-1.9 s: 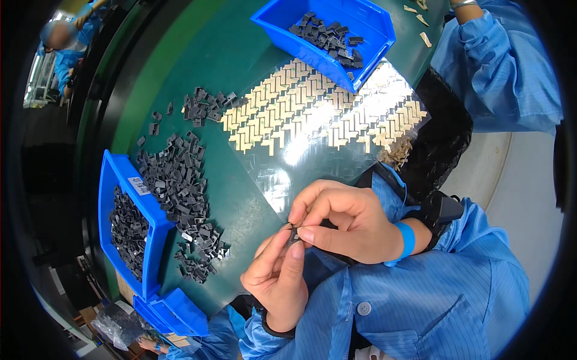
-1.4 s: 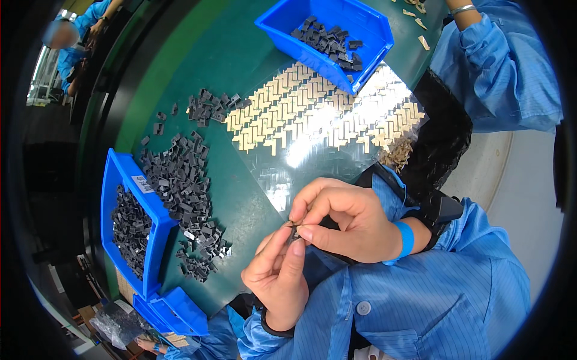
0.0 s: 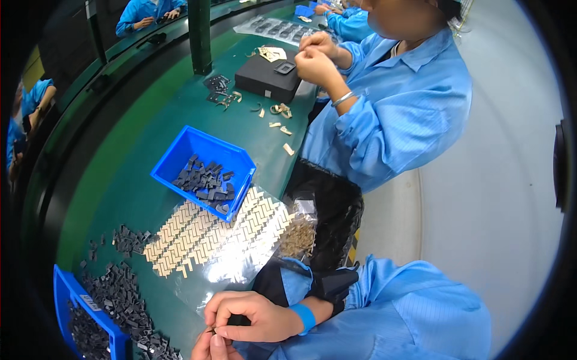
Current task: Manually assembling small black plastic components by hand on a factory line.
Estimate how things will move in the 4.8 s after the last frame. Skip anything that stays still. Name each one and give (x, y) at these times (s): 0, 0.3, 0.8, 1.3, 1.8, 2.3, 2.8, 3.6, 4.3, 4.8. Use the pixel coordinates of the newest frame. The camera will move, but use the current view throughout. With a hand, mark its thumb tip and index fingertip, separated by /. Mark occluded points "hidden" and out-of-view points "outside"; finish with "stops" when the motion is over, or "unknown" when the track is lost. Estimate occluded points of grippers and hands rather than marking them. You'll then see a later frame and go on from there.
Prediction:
small black plastic component: (214, 331) (217, 334) (227, 326) (237, 317) (230, 320) (225, 326) (226, 324) (231, 329) (245, 341) (241, 344)
left hand: (214, 337)/(220, 333) (216, 341)/(220, 336) (221, 340)/(216, 329) (246, 331)/(227, 319) (232, 336)/(226, 319) (226, 339)/(220, 323) (228, 338)/(221, 326) (238, 343)/(224, 332) (252, 345)/(224, 323) (244, 357)/(232, 339)
right hand: (224, 335)/(228, 333) (226, 339)/(228, 337) (229, 338)/(230, 335) (246, 322)/(244, 309) (243, 319)/(232, 314) (234, 327)/(233, 321) (233, 323)/(236, 319) (236, 331)/(238, 319) (253, 341)/(256, 335) (235, 350)/(249, 340)

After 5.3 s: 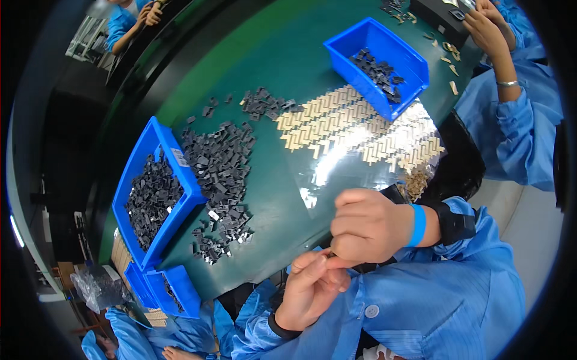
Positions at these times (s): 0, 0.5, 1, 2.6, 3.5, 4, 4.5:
small black plastic component: (328, 256) (117, 281) hidden hidden hidden hidden hidden
left hand: (313, 266)/(329, 258) (115, 292)/(109, 275) (166, 211)/(141, 180) (325, 159)/(325, 128) (333, 262)/(340, 248) (350, 259)/(354, 247) (338, 257)/(339, 247)
right hand: (330, 267)/(349, 248) (356, 226)/(372, 217) (376, 188)/(386, 183) (339, 153)/(325, 142) (367, 272)/(366, 257) (360, 256)/(360, 245) (355, 253)/(356, 243)

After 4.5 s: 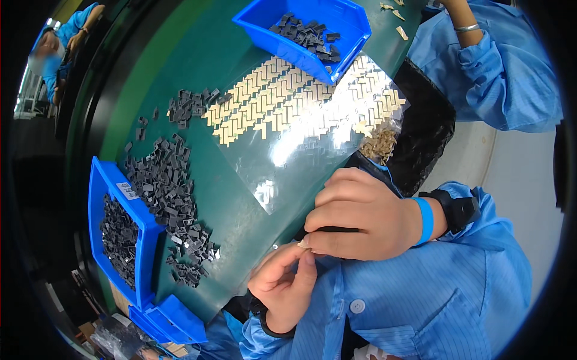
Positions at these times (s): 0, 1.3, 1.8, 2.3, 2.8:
small yellow-backed adhesive sticker: (303, 245) (287, 252) (282, 251) (284, 246) (286, 260)
left hand: (311, 255)/(308, 245) (283, 266)/(300, 256) (276, 266)/(279, 253) (279, 261)/(289, 248) (288, 273)/(281, 262)
right hand: (326, 250)/(323, 240) (301, 260)/(293, 252) (301, 251)/(296, 247) (296, 253)/(290, 246) (416, 155)/(426, 154)

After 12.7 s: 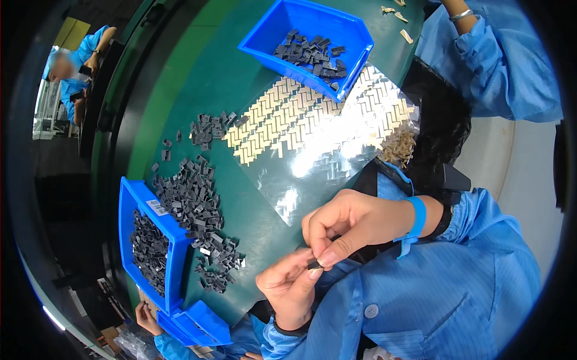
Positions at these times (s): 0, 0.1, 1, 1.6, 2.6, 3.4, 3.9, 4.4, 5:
small black plastic component: (315, 265) (315, 268) (302, 253) (281, 263) hidden hidden hidden hidden hidden
left hand: (318, 273)/(301, 250) (318, 276)/(299, 250) (301, 265)/(297, 248) (263, 277)/(276, 261) (308, 234)/(295, 202) (361, 150)/(350, 125) (358, 140)/(355, 126) (360, 155)/(352, 126) (319, 244)/(325, 224)

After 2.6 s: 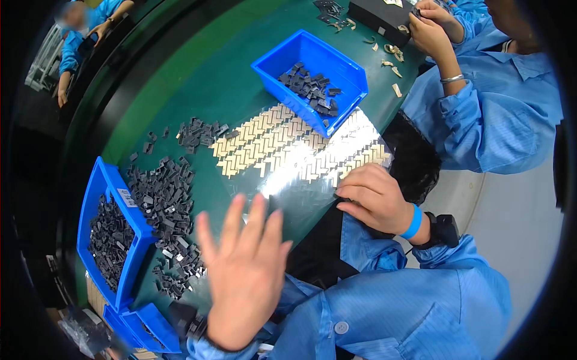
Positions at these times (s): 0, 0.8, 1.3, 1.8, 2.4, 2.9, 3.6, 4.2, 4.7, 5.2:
small yellow-backed adhesive sticker: hidden hidden hidden hidden (281, 249) (277, 268) (262, 258) (267, 258) (262, 257) (259, 250)
left hand: (281, 253)/(275, 221) (338, 185)/(333, 161) (336, 176)/(336, 163) (337, 190)/(335, 162) (294, 262)/(301, 245) (278, 277)/(283, 267) (262, 271)/(270, 264) (266, 271)/(280, 264) (259, 266)/(256, 252) (260, 260)/(257, 248)
right hand: (347, 224)/(350, 227) (395, 240)/(391, 241) (395, 269)/(391, 263) (376, 278)/(371, 270) (314, 322)/(313, 313) (279, 271)/(281, 268) (362, 216)/(359, 217) (288, 264)/(286, 262) (271, 264)/(270, 261) (271, 267)/(270, 264)

